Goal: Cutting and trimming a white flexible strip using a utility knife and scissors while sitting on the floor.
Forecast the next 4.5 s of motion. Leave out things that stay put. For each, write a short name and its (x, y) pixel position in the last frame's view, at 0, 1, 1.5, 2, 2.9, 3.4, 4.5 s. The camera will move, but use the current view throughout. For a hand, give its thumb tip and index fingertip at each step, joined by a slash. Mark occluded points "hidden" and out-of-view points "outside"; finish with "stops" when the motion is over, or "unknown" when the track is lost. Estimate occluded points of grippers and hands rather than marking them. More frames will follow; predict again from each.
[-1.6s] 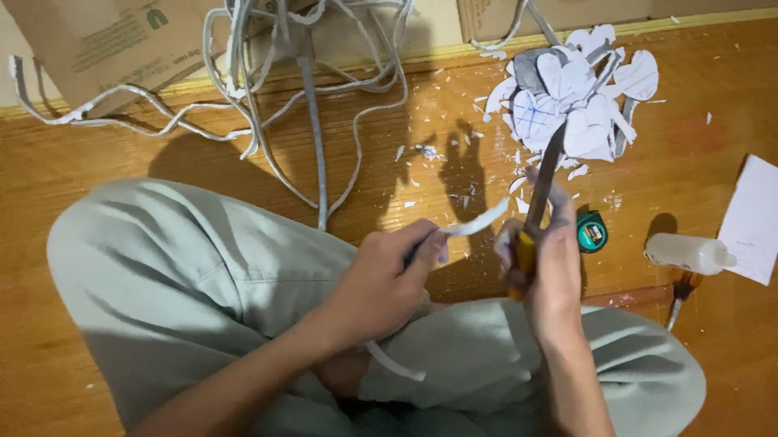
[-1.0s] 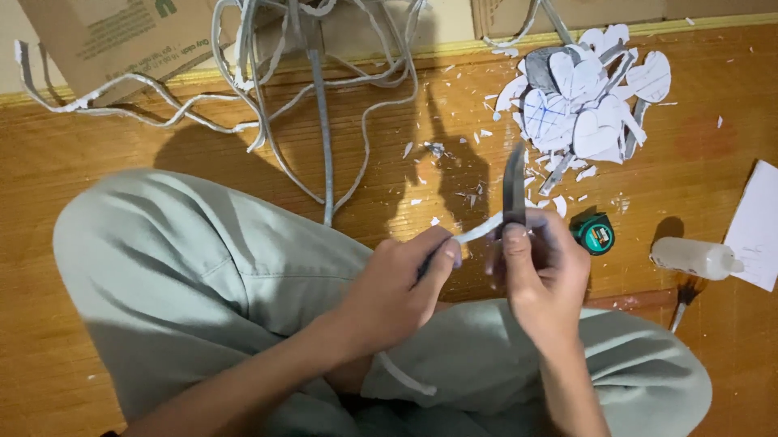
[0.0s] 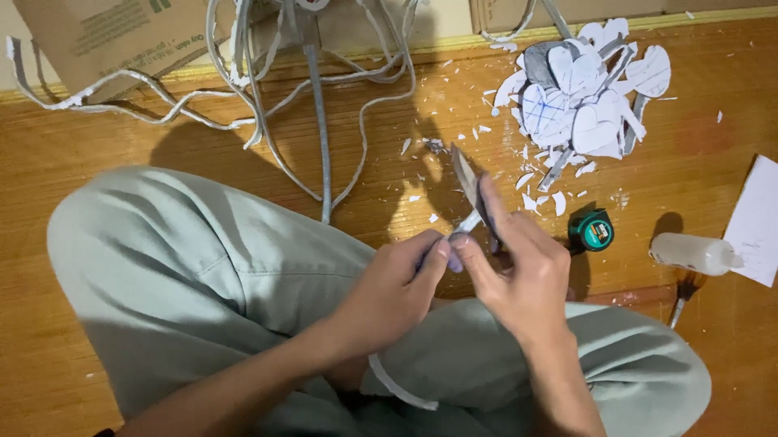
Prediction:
knife with yellow handle: (475, 198) (464, 202) (515, 213) (538, 223) (528, 220) (549, 218) (459, 247)
curved white flexible strip: (459, 231) (450, 230) (451, 242) (462, 253) (466, 257) (455, 244) (359, 129)
left hand: (439, 243)/(452, 279) (440, 249)/(452, 266) (437, 248)/(454, 283) (450, 254)/(460, 289) (456, 279)/(458, 281) (436, 251)/(456, 273) (375, 161)/(390, 197)
right hand: (456, 236)/(481, 181) (453, 233)/(475, 192) (466, 229)/(481, 225) (497, 235)/(499, 258) (493, 256)/(490, 239) (510, 223)/(504, 222) (413, 277)/(417, 272)

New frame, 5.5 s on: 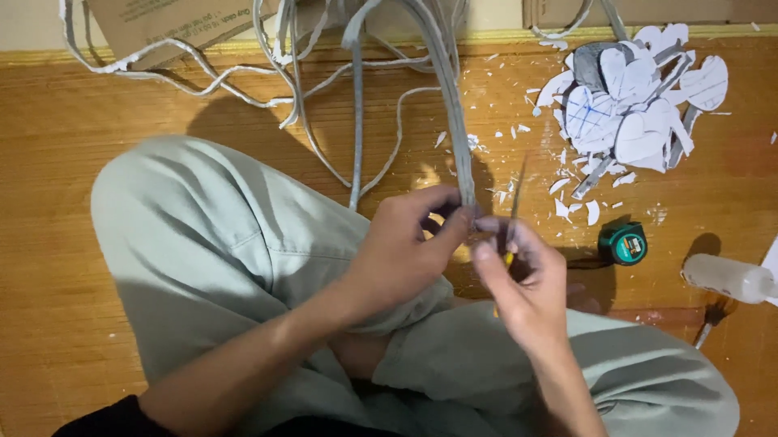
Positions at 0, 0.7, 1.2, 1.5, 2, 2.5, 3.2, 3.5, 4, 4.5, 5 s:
knife with yellow handle: (512, 228) (480, 241) (484, 248) (489, 242) (502, 252) (546, 228) (583, 218) (573, 235) (555, 258) (562, 229) (504, 254)
curved white flexible strip: (445, 79) (522, 109) (584, 106) (577, 109) (545, 109) (568, 111) (447, 132) (436, 109) (463, 99) (411, 111) (363, 138)
left hand: (469, 214)/(477, 220) (475, 256)/(473, 254) (484, 262)/(469, 277) (486, 268)/(459, 282) (478, 272)/(469, 270) (482, 269)/(472, 270) (483, 275)/(469, 298) (475, 249)/(467, 274) (473, 256)/(468, 276) (469, 241)/(468, 258) (468, 224)/(477, 224)
right hand: (479, 248)/(473, 232) (497, 251)/(492, 207) (489, 255)/(491, 217) (505, 251)/(496, 222) (484, 258)/(491, 264) (510, 239)/(505, 251) (526, 236)/(522, 234) (495, 281)/(510, 270) (495, 272)/(494, 281) (506, 262)/(504, 240) (469, 276)/(487, 200)

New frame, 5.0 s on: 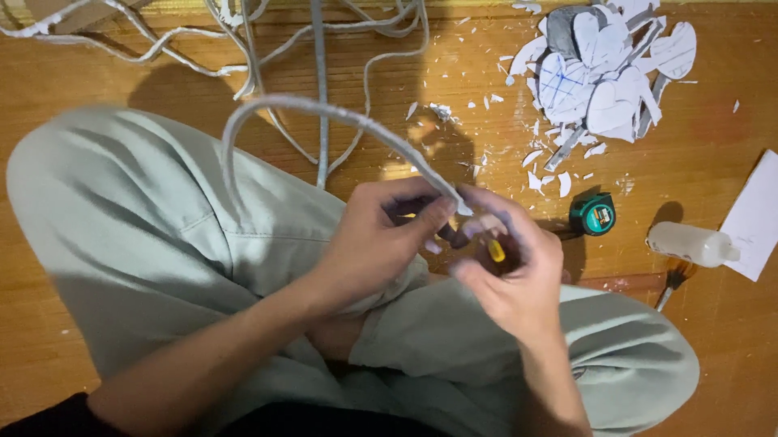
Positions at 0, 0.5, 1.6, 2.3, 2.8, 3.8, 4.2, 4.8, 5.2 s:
knife with yellow handle: (489, 239) (631, 195) (470, 231) (493, 223) (474, 244) (473, 242) (475, 242) (475, 237) (477, 234)
curved white flexible strip: (332, 112) (406, 179) (482, 211) (463, 242) (483, 226) (481, 225) (485, 227) (486, 224) (491, 222)
left hand: (449, 208)/(459, 207) (495, 402)/(520, 313) (466, 255)/(470, 247) (466, 263)/(488, 231) (468, 258)/(464, 266) (470, 255)/(465, 270) stops
right hand: (452, 264)/(470, 181) (576, 195)/(583, 184) (483, 237)/(554, 149) (505, 234)/(549, 167) (477, 250)/(506, 201) (480, 250)/(497, 208) (484, 251)/(509, 215) (481, 245)/(505, 217) (484, 240)/(508, 208)

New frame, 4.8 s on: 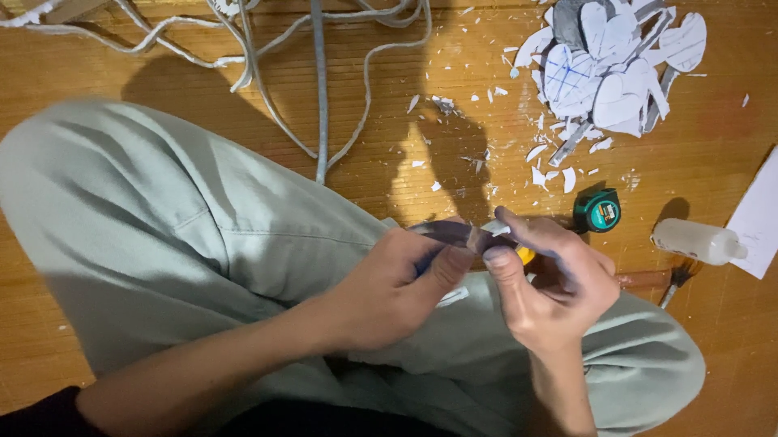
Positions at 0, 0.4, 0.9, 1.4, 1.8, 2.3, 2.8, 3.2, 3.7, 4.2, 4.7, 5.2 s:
knife with yellow handle: (477, 239) (479, 237) (473, 240) (476, 241) (470, 254) (468, 251) (467, 251) (468, 250) (477, 239) (473, 249) (472, 243) (471, 241)
curved white flexible strip: (489, 228) (494, 226) (486, 230) (485, 229) (479, 240) (480, 242) (479, 243) (459, 260) (464, 256) stops
left hand: (469, 257)/(463, 284) (473, 260)/(465, 280) (469, 261)/(473, 281) (462, 263)/(454, 304) (471, 274)/(478, 281) (467, 274)/(445, 316) (470, 274)/(448, 306) (470, 273)/(438, 317) (464, 270)/(453, 300) (467, 264)/(437, 313) stops
right hand: (483, 247)/(508, 220) (486, 242)/(512, 210) (471, 249)/(497, 213) (473, 257)/(489, 221) (471, 271)/(487, 234) (471, 267)/(494, 246) (473, 268)/(493, 246) (471, 265)/(494, 245) (478, 255)/(504, 228) (476, 266)/(502, 249) (477, 260)/(496, 246) (474, 263)/(495, 249)

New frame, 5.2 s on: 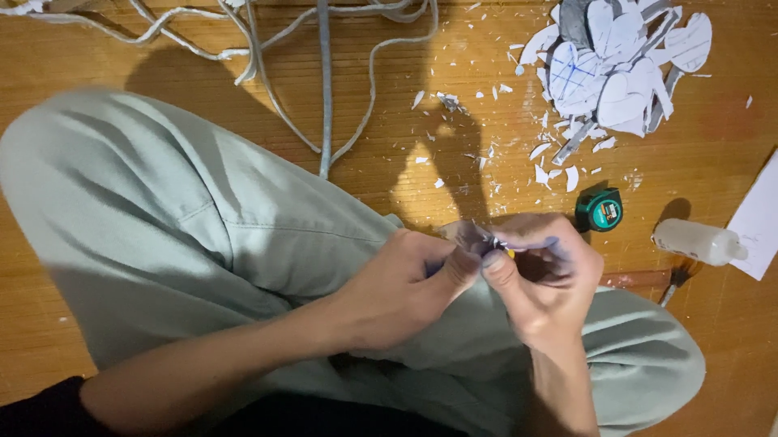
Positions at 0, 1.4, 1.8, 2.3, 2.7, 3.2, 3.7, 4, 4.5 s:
knife with yellow handle: (477, 238) (492, 224) (478, 234) (476, 241) (473, 241) (473, 232) (491, 228) (478, 238) (471, 244)
curved white flexible strip: (468, 248) (472, 245) (492, 222) (495, 228) (495, 229) (493, 220) (474, 248) (493, 224) (490, 228)
left hand: (479, 259)/(437, 306) (476, 265)/(498, 231) (472, 260)/(490, 261) (478, 267)/(496, 268) (472, 264)/(478, 277) (468, 257)/(447, 295) (460, 244)/(458, 287) (466, 260)/(450, 293) (469, 264)/(494, 265)
right hand: (480, 260)/(501, 246) (491, 245)/(516, 190) (479, 255)/(523, 184) (474, 267)/(526, 192) (473, 263)/(527, 204) (473, 249)/(534, 195) (485, 246)/(528, 221) (479, 262)/(528, 199) (474, 270)/(527, 213)

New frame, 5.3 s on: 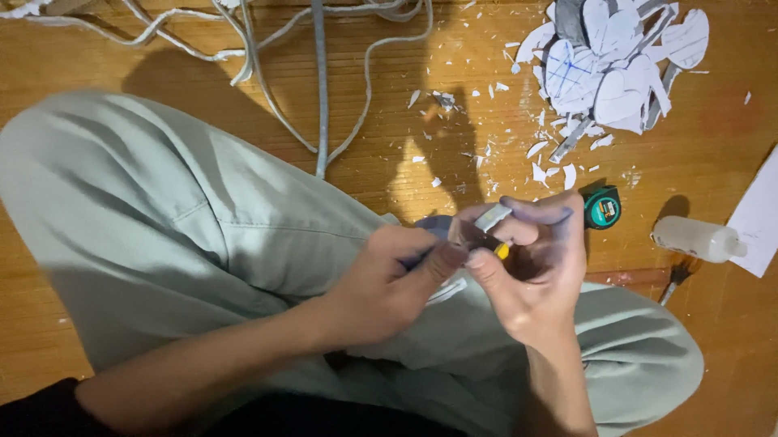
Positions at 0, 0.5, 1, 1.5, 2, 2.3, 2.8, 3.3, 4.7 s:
knife with yellow handle: (468, 235) (464, 231) (463, 225) (467, 224) (468, 226) (469, 223) (474, 221) (520, 239) (468, 225)
curved white flexible strip: (484, 223) (447, 288) (445, 291) (446, 289) (446, 283) (448, 280) (419, 252) (440, 239) (482, 208)
left hand: (458, 260)/(437, 288) (461, 253)/(460, 275) (460, 249)/(443, 282) (463, 252)/(465, 270) (465, 254)/(467, 264) (465, 252)/(474, 258) (465, 245)/(476, 259) (471, 253)/(480, 229) (465, 244)/(481, 207)
right hand: (466, 256)/(516, 215) (464, 250)/(517, 222) (468, 247)/(512, 215) (473, 248)/(509, 220) (473, 250)/(506, 226) (473, 247)/(508, 228) (479, 248)/(502, 233) (517, 237)/(526, 183) (478, 247)/(540, 143)

